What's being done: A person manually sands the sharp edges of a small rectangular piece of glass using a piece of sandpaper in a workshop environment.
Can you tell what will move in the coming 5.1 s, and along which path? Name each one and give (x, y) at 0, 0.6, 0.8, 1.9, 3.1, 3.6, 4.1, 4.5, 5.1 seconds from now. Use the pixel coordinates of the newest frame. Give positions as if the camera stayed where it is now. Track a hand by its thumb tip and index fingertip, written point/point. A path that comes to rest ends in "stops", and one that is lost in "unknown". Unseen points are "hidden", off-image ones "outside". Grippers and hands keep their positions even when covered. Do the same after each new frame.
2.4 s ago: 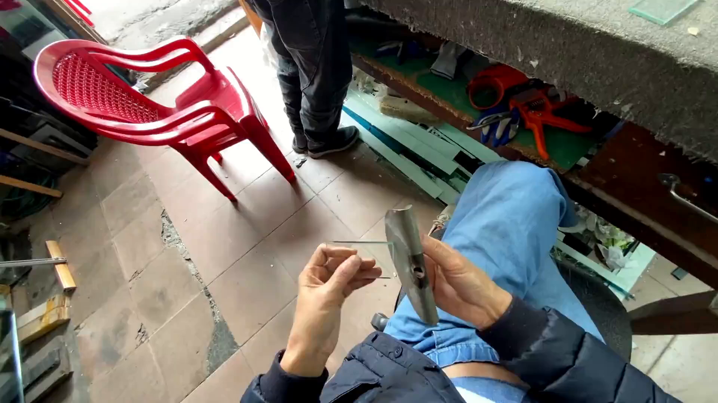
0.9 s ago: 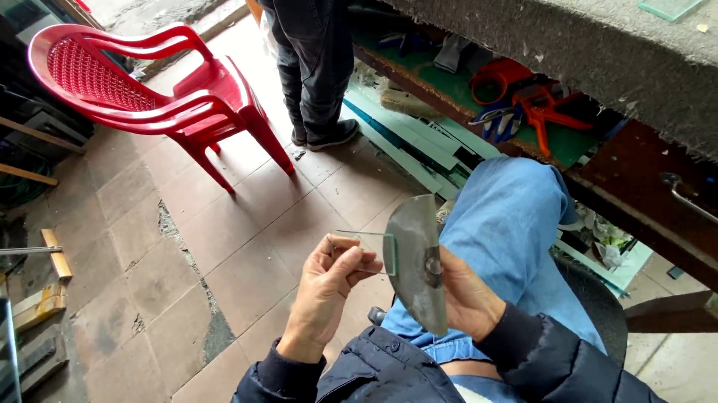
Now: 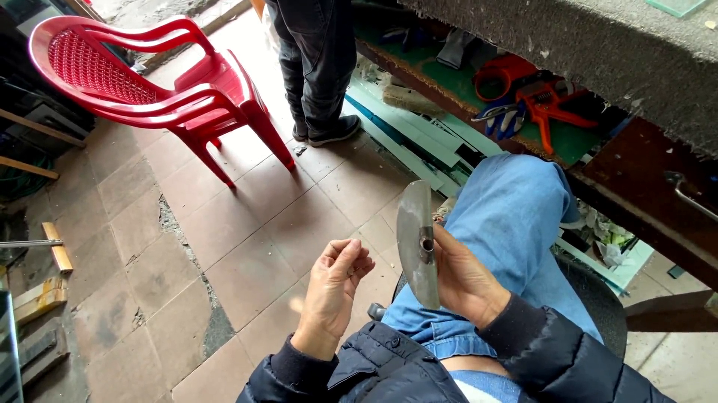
small rectangular glass piece: (372, 251) (380, 254) (373, 255) (362, 255) (363, 250) (349, 250) stops
folded gray sandpaper disc: (418, 244) (414, 249) (405, 256) (398, 245) (402, 246) (394, 260) (399, 261) (395, 269) (399, 264)
left hand: (356, 243)/(354, 248) (385, 258)/(391, 249) (375, 255)/(380, 246) (371, 253)/(370, 249) (358, 246)/(365, 234) (356, 250)/(354, 249) (351, 252)/(363, 244) (350, 251)/(355, 249) (356, 253)/(364, 249)
right hand: (428, 225)/(411, 233) (418, 217)/(408, 229) (408, 226)/(398, 234) (402, 228)/(399, 224) (404, 224)/(400, 225) (394, 244)/(388, 240) (398, 247)/(395, 241) (394, 255)/(389, 248) (401, 249)/(395, 243)

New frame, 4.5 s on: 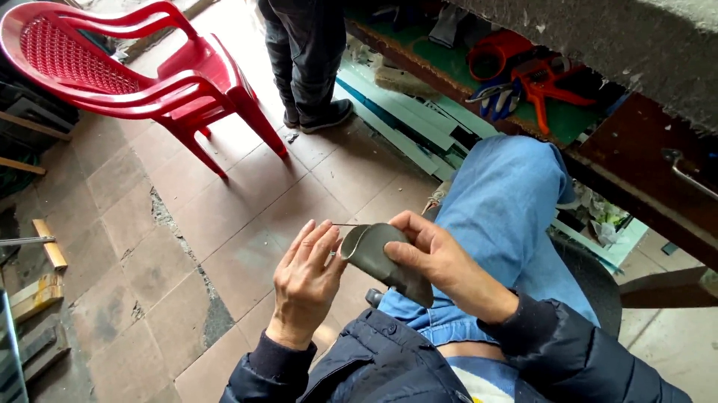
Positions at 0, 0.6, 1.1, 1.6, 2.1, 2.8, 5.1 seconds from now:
small rectangular glass piece: (341, 237) (342, 240) (363, 242) (371, 254) (361, 245) (342, 251) hidden
folded gray sandpaper disc: (387, 261) (392, 256) (401, 243) (404, 235) (396, 250) (373, 245) (363, 243)
left hand: (341, 244)/(346, 242) (348, 245)/(355, 241) (348, 244)/(356, 234) (371, 259)/(375, 254) (372, 250)/(369, 251) (354, 243)/(357, 233) (342, 239)/(346, 229)
right hand: (386, 247)/(381, 239) (393, 240)/(388, 234) (401, 218)/(400, 222) (408, 206)/(398, 212) (397, 216)/(386, 231) (375, 232)/(378, 225) (371, 239)/(376, 238)

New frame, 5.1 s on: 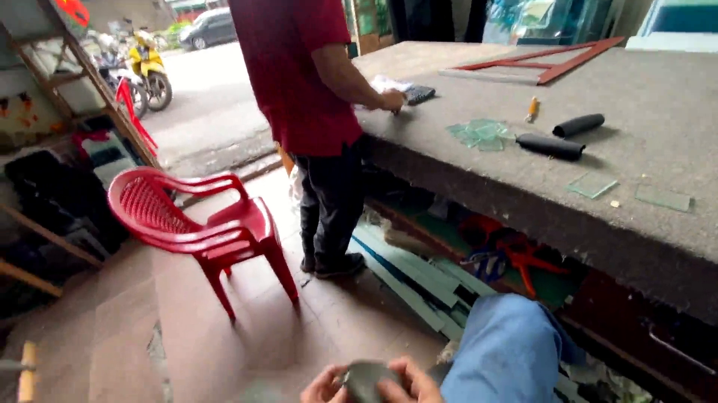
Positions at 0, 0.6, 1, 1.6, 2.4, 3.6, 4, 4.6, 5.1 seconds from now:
small rectangular glass piece: hidden (330, 394) (378, 390) (372, 383) (365, 381) (373, 390) (378, 394) (373, 389) (378, 392)
folded gray sandpaper disc: (371, 383) outside (409, 374) (411, 393) (405, 397) (408, 393) (409, 389) stops
left hand: (351, 380)/(355, 371) (339, 376)/(344, 368) (384, 394)/(385, 389) (378, 386)/(376, 385) (371, 383)/(368, 383) (381, 391)/(379, 394) (384, 397)/(381, 393) (377, 395)/(375, 390) (384, 400)/(385, 388)
right hand: (380, 379)/(384, 379) (372, 387)/(369, 386) (413, 350)/(395, 361) (419, 368)/(392, 382) (413, 372)/(384, 386) (412, 367)/(391, 377) (414, 358)/(402, 366) (410, 354)/(400, 369) (413, 354)/(406, 364)

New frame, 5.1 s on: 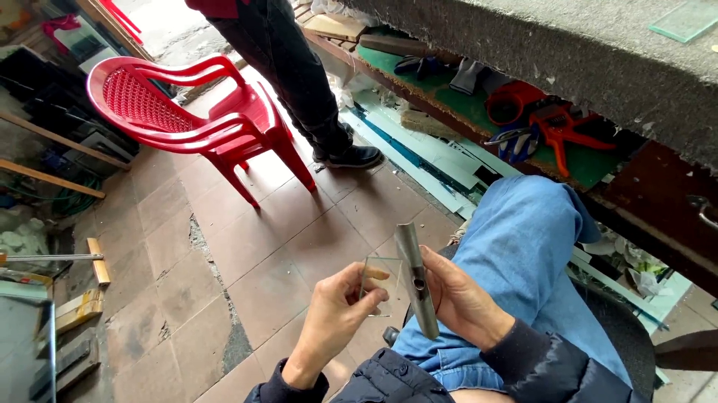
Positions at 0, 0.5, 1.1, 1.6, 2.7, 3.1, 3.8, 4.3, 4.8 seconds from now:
small rectangular glass piece: (380, 285) (373, 278) (366, 279) (367, 281) (362, 286) (371, 288) (370, 290) (383, 287) (379, 282)
folded gray sandpaper disc: (416, 280) (413, 283) (409, 283) (406, 284) (399, 287) (402, 283) (405, 287) (415, 274) (416, 280)
left hand: (386, 292)/(387, 282) (378, 285)/(380, 276) (369, 285)/(370, 283) (371, 285)/(370, 276) (370, 284)/(372, 273) (373, 286)/(377, 277) (374, 285)/(379, 276) (385, 289)/(388, 288) (386, 285)/(385, 281)
right hand: (419, 249)/(410, 257) (413, 251)/(406, 260) (409, 251)/(404, 260) (406, 258)/(398, 263) (398, 265)/(393, 265) (403, 259)/(398, 262) (404, 263)/(404, 267) (418, 252)/(406, 261) (420, 256)/(398, 266)

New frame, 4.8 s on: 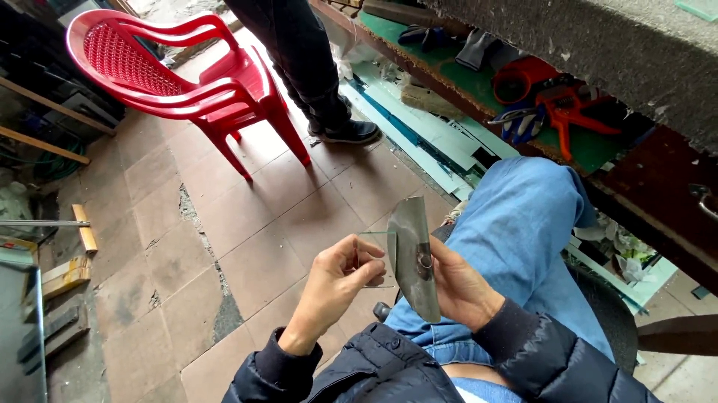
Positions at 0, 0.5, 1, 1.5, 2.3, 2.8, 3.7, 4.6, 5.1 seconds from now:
small rectangular glass piece: (376, 259) (371, 255) (369, 252) (371, 258) (366, 260) (363, 251) (370, 269) (374, 269) (359, 270)
folded gray sandpaper disc: (413, 259) (413, 262) (413, 264) (414, 263) (411, 266) (400, 268) (394, 259) (394, 262) (388, 272)
left hand: (384, 262)/(383, 258) (380, 258)/(378, 248) (379, 257)/(377, 247) (380, 263)/(379, 251) (375, 264)/(374, 253) (373, 251)/(371, 242) (376, 265)/(378, 254) (386, 269)/(388, 262) (372, 266)/(368, 268)
right hand: (419, 234)/(395, 243) (416, 236)/(401, 251) (418, 238)/(403, 252) (424, 240)/(408, 256) (417, 244)/(401, 257) (405, 238)/(390, 249) (398, 244)/(400, 238) (399, 244)/(399, 238) (390, 256)/(391, 247)

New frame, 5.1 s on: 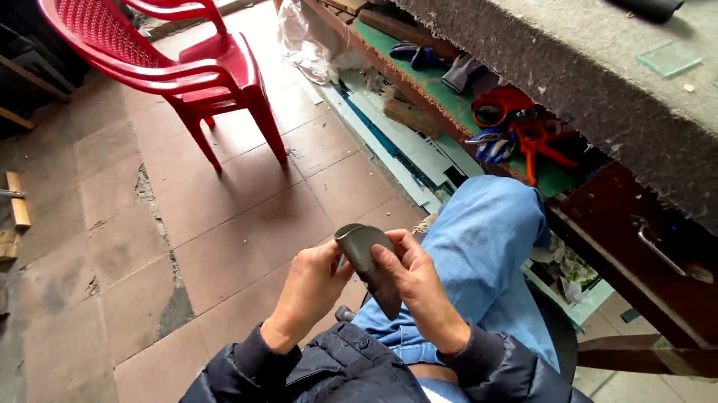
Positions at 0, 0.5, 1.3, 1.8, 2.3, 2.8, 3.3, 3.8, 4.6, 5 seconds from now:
small rectangular glass piece: (340, 263) (349, 260) (341, 266) (353, 259) (344, 266) (344, 267) (354, 258) (356, 259) (351, 258) (347, 251)
folded gray sandpaper disc: (370, 265) (380, 261) (373, 269) (385, 260) (375, 262) (375, 263) (388, 255) (388, 255) (388, 268) (389, 270)
left hand: (353, 260)/(349, 262) (360, 267)/(352, 262) (356, 262)/(353, 256) (360, 268)/(353, 260) (354, 265)/(352, 260) (355, 266)/(350, 262) (356, 264)/(360, 258) (366, 266)/(369, 251) (362, 257)/(359, 249) (355, 243)/(352, 237)
right hand: (375, 249)/(375, 242) (387, 242)/(385, 236) (377, 249)/(374, 245) (391, 238)/(388, 236) (381, 244)/(380, 242) (381, 245)/(380, 241) (393, 230)/(384, 228) (397, 234)/(378, 237) (399, 246)/(380, 251) (399, 246)/(381, 251)

